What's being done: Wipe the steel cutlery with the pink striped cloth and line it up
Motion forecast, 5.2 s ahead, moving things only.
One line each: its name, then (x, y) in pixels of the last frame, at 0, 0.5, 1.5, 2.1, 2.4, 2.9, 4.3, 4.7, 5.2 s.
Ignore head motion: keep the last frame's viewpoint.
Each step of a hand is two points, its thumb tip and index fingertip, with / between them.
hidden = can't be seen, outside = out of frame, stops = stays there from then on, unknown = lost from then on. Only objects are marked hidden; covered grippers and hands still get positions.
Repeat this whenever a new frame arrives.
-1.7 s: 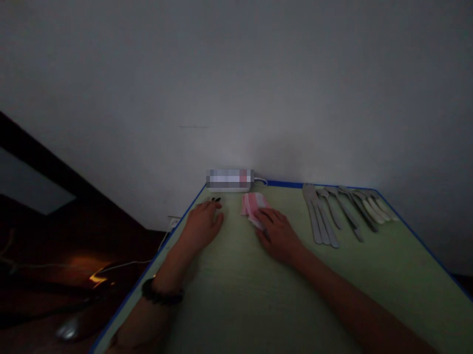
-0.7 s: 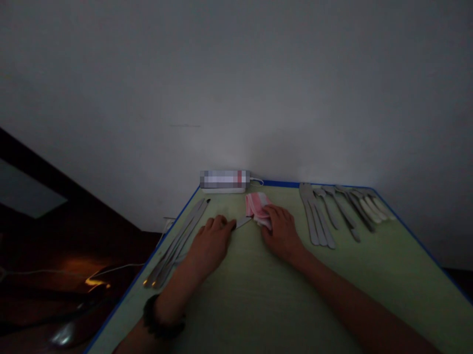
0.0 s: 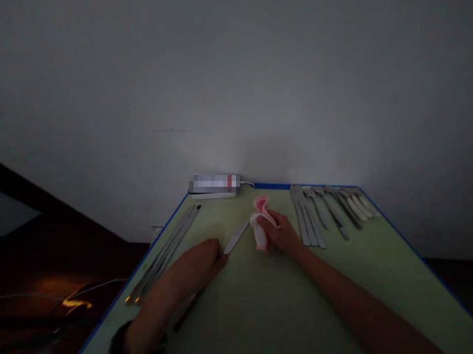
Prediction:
pink and white striped cloth: (262, 222) (259, 230) (242, 234) (241, 230) (245, 225) (244, 224) (241, 232) stops
steel table knife: (218, 263) (233, 266) stops
left hand: (226, 253)/(220, 261) (245, 241)/(243, 226) (223, 219)/(222, 216) (227, 226)/(227, 217) (235, 239)/(240, 233) (232, 236)/(236, 226) (228, 243)/(231, 236) (232, 244)/(231, 236) (228, 241)/(231, 236)
right hand: (260, 219)/(262, 225) (267, 220)/(269, 214) (266, 216)/(268, 218) (267, 218)/(262, 204) (263, 223)/(256, 216) (258, 223)/(253, 222) (258, 232)/(257, 228) (261, 226)/(257, 224) (263, 226)/(258, 226)

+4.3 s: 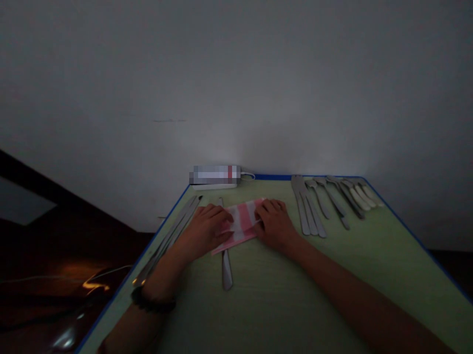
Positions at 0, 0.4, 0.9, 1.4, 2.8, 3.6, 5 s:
pink and white striped cloth: (242, 222) (244, 221) (243, 220) (240, 220) (259, 212) (266, 212) (260, 220)
steel table knife: (225, 248) (225, 248) (225, 248) (225, 248) (208, 253) (259, 229) (267, 232)
left hand: (229, 233)/(232, 226) (233, 234)/(232, 226) (229, 231)/(232, 226) (219, 220)/(224, 218) (216, 246)/(211, 246) (253, 230)/(252, 225) (262, 242)/(263, 244)
right hand: (258, 223)/(257, 219) (262, 217)/(258, 215) (263, 216)/(259, 217) (262, 215)/(256, 214) (267, 211)/(267, 199) (275, 215)/(270, 201) (266, 215)/(261, 214)

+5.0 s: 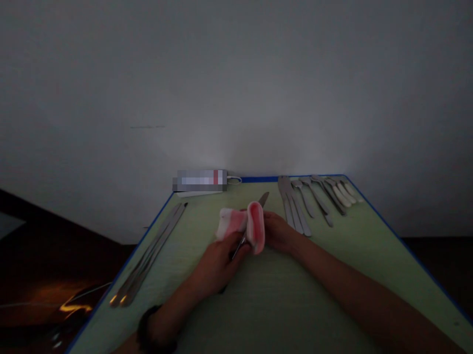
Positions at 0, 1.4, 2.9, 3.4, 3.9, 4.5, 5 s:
pink and white striped cloth: (245, 225) (250, 216) (245, 219) (282, 184) (264, 200) (242, 221) (239, 221)
steel table knife: (242, 241) (253, 237) (254, 225) (270, 225) (269, 220) (248, 223) (249, 216)
left hand: (248, 247)/(250, 249) (248, 260)/(254, 243) (250, 249)/(249, 241) (252, 255)/(258, 253) (251, 251)/(252, 258) (247, 241)/(250, 251) (255, 256)/(247, 258)
right hand: (251, 219)/(246, 218) (254, 211)/(247, 211) (252, 211)/(248, 212) (298, 174)/(288, 183) unknown

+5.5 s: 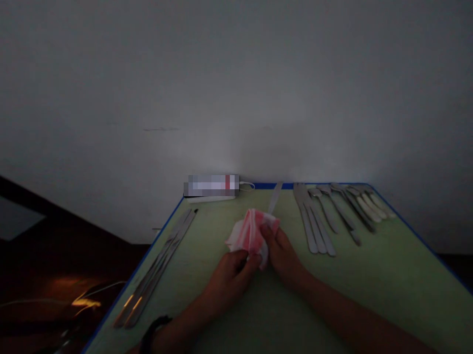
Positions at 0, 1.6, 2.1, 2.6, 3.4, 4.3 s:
pink and white striped cloth: (251, 234) hidden (253, 233) (283, 198) (259, 223) (248, 231)
steel table knife: (262, 231) (272, 236) (259, 238) (274, 234) (259, 247) (259, 242)
left hand: (260, 258)/(252, 277) (260, 260)/(257, 282) (260, 263)/(256, 276) (260, 262)/(254, 291) (259, 259)/(252, 288) (259, 260)/(253, 285)

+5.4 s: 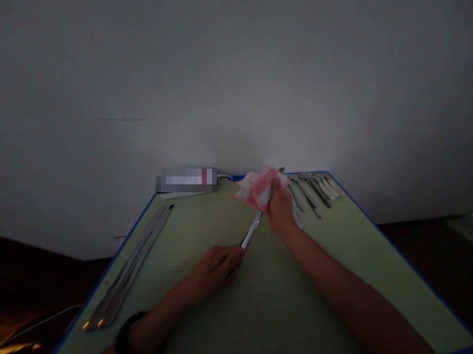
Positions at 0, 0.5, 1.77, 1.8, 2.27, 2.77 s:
pink and white striped cloth: (260, 189) (229, 210) (226, 210) (226, 210) (243, 186) (229, 213)
steel table knife: (254, 222) (230, 246) (225, 244) (225, 244) (229, 230) hidden
left hand: (243, 249)/(232, 277) (237, 237)/(239, 251) (231, 230)/(231, 249) (231, 230)/(232, 249) (233, 233)/(232, 253) unknown
right hand: (274, 180)/(264, 193) (246, 199)/(243, 215) (235, 201)/(234, 223) (235, 202)/(235, 223) (263, 175)/(246, 190) (242, 195)/(237, 213)

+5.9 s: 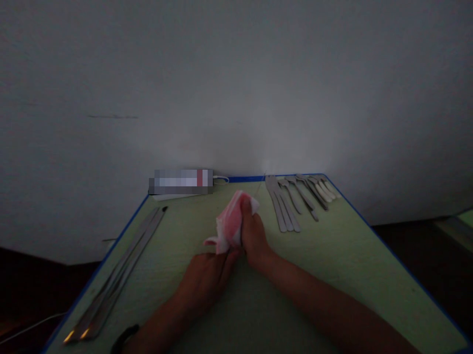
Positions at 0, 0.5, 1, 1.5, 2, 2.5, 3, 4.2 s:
pink and white striped cloth: (232, 222) (273, 191) (234, 220) (262, 189) (231, 211) (267, 181) (229, 222) (256, 195)
steel table knife: (239, 238) (249, 239) (240, 235) (250, 229) (236, 239) (244, 224) (234, 225) (242, 224)
left hand: (237, 255)/(236, 264) (239, 259)/(234, 274) (235, 255)/(233, 272) (236, 253)/(228, 286) (235, 250)/(227, 283) (229, 241)/(235, 253) (227, 237)/(226, 258) (228, 238)/(222, 262)
right hand: (247, 201)/(235, 219) (288, 174)/(275, 178) (249, 201)/(239, 219) (278, 177)/(263, 186) (249, 195)/(243, 217) (286, 174)/(272, 191) (243, 206)/(240, 230) (272, 181)/(267, 202)

